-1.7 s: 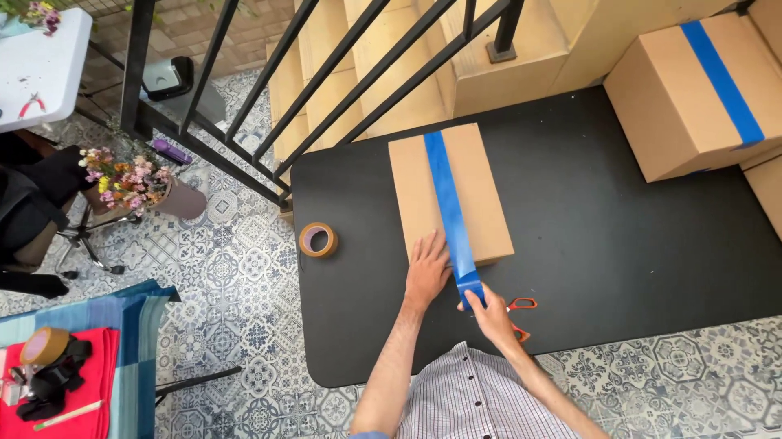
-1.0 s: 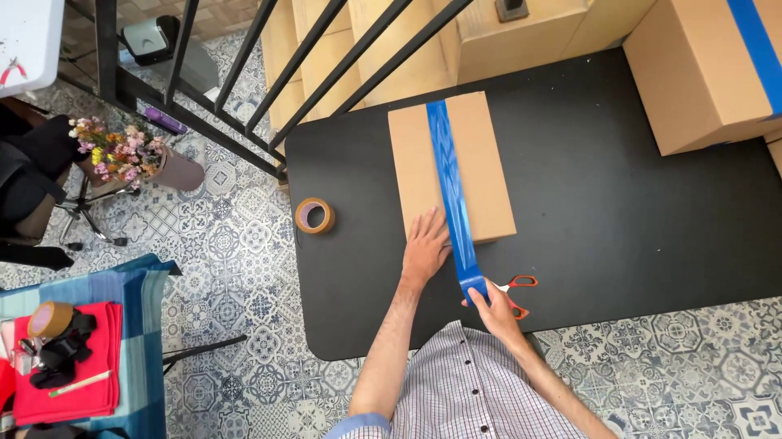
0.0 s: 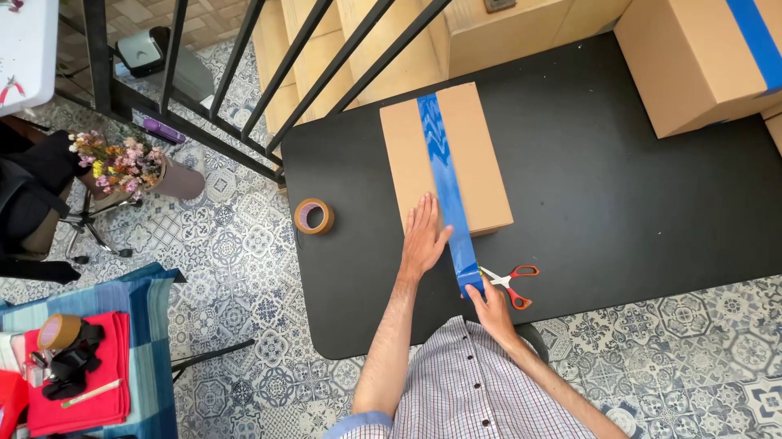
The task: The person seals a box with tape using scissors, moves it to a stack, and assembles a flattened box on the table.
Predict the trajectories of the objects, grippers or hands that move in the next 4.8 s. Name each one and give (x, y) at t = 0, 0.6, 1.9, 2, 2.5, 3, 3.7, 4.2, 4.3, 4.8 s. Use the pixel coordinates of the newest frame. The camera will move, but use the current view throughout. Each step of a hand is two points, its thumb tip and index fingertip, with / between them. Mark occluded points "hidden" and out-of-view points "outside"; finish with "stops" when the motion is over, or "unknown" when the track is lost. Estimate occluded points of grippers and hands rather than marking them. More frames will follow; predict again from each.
blue tape roll: (470, 284) (464, 272) (464, 274) (469, 270) (467, 273) (465, 274) (458, 282) (388, 292) (383, 295) (380, 294)
orange-handled scissors: (508, 282) (508, 282) (526, 285) (531, 285) (512, 256) (492, 251) (496, 256) (506, 275) (506, 275) (513, 268)
left hand: (449, 228)/(437, 198) (471, 234)/(436, 195) (462, 268)/(466, 268) (465, 266)/(472, 264) (466, 269)/(473, 268) (468, 270)/(473, 272) (468, 281)/(467, 285) (408, 295)/(402, 299) (401, 295)/(396, 300) (447, 245)/(448, 250)
right hand: (466, 286)/(464, 291) (465, 278)/(463, 266) (534, 303)/(539, 291) (536, 304)/(538, 287) (525, 279)/(526, 259) (509, 267)/(507, 255) (516, 273)/(507, 261) (517, 299)/(523, 268) (519, 292)/(522, 265) (477, 240)/(471, 247)

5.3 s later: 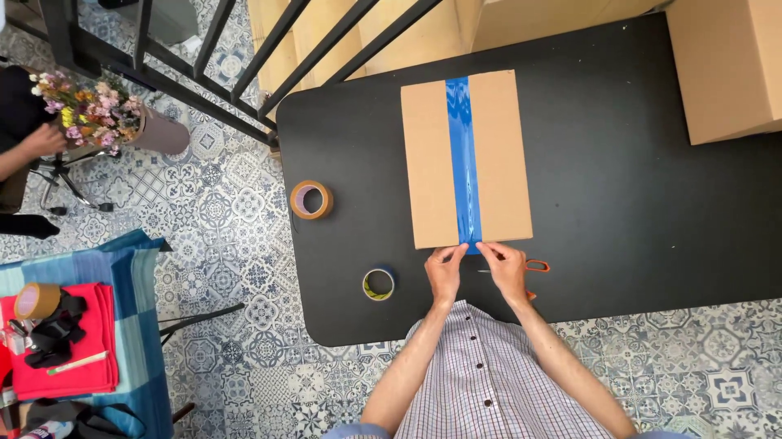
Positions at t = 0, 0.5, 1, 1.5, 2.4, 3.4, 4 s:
left hand: (470, 244)/(467, 247) (467, 247)/(459, 260) (474, 246)/(449, 247) (471, 247)/(448, 248) (466, 246)/(449, 246) (430, 191)/(425, 165) (413, 194)/(399, 176)
right hand: (478, 244)/(477, 250) (476, 244)/(478, 251) (477, 246)/(482, 253) (478, 243)/(492, 228) (478, 244)/(493, 227) (450, 176)/(433, 158) (512, 83)/(511, 56)

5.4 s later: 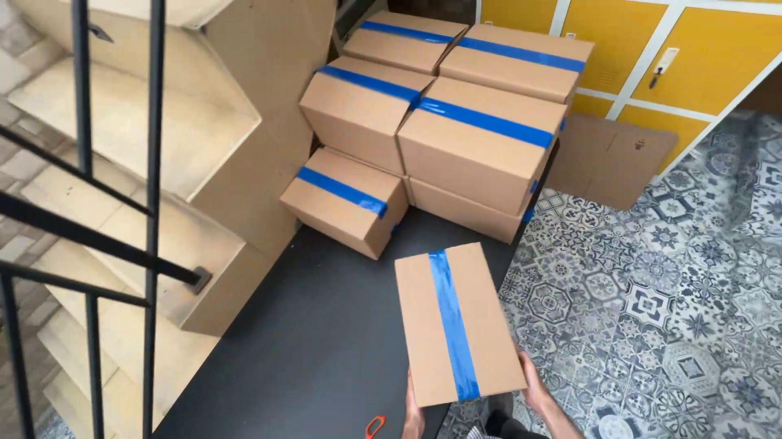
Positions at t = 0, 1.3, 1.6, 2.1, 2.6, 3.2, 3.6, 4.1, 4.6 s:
cardboard box with blue tape: (457, 322) (432, 245) (432, 256) stops
left hand: (409, 369)/(415, 361) (438, 291)/(435, 287) (438, 302)/(441, 297) (504, 318)/(514, 322) (554, 262)/(559, 270) (588, 186)/(592, 190) (577, 206)/(579, 213) (568, 222)/(570, 230) (577, 213)/(580, 220)
right hand: (517, 350)/(504, 336) (497, 256)/(496, 247) (500, 263)/(495, 255) (621, 401)/(605, 411) (610, 364)/(596, 367) (683, 186)/(672, 187) (646, 176)/(647, 175) unknown

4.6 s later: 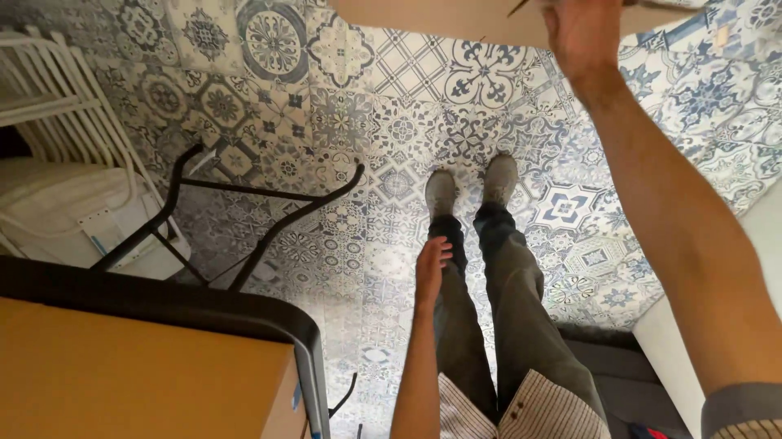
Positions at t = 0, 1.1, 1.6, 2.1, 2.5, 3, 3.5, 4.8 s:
plain folding cardboard box: hidden (630, 164) outside (414, 294) outside outside outside outside
left hand: (434, 243)/(445, 239) (439, 301)/(447, 286) outside outside outside outside outside outside

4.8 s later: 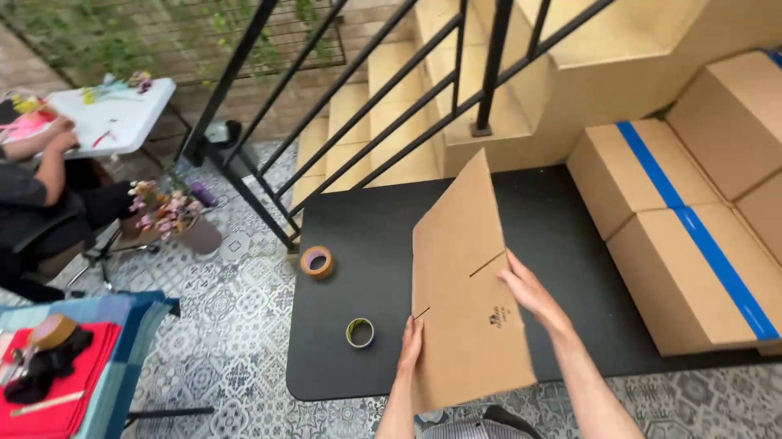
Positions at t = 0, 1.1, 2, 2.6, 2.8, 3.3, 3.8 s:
plain folding cardboard box: (464, 293) (447, 267) (424, 256) (428, 255) (428, 256) (421, 254) (421, 253)
left hand: (420, 318)/(412, 313) (445, 301)/(420, 263) (394, 302)/(368, 283) (438, 332)/(411, 310) (434, 329)/(403, 320) (440, 320)/(415, 321) (436, 314)/(408, 314)
right hand: (501, 273)/(496, 243) (463, 261)/(462, 242) (472, 241)/(483, 229) (471, 305)/(457, 287) (475, 288)/(474, 289) (472, 274)/(463, 270) (466, 313)/(478, 304)

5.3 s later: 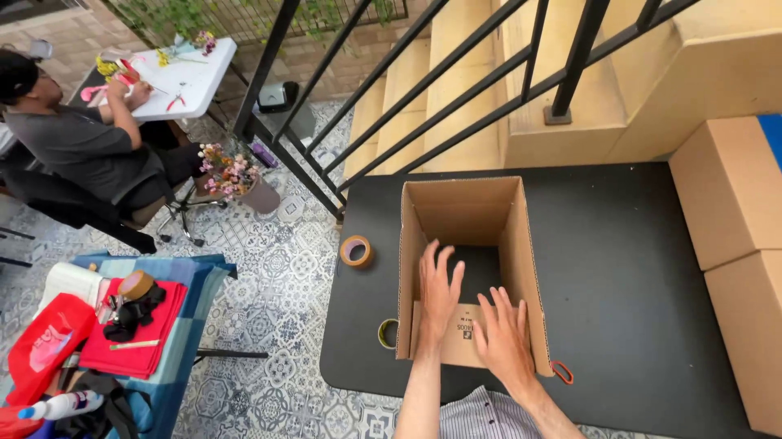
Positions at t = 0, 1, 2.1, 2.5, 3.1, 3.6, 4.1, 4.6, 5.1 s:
left hand: (458, 262)/(451, 250) (451, 260)/(430, 237) (446, 272)/(433, 247) (445, 274)/(433, 248) (459, 285)/(451, 256) (431, 290)/(415, 254) (456, 289)/(443, 263) (448, 292)/(440, 267) (413, 355)/(400, 339)
right hand: (475, 323)/(481, 295) (500, 317)/(533, 284) (507, 294)/(517, 261) (463, 309)/(479, 272) (465, 308)/(480, 273) (463, 303)/(478, 269) (465, 301)/(478, 270) (454, 316)/(475, 272) (456, 323)/(477, 268)

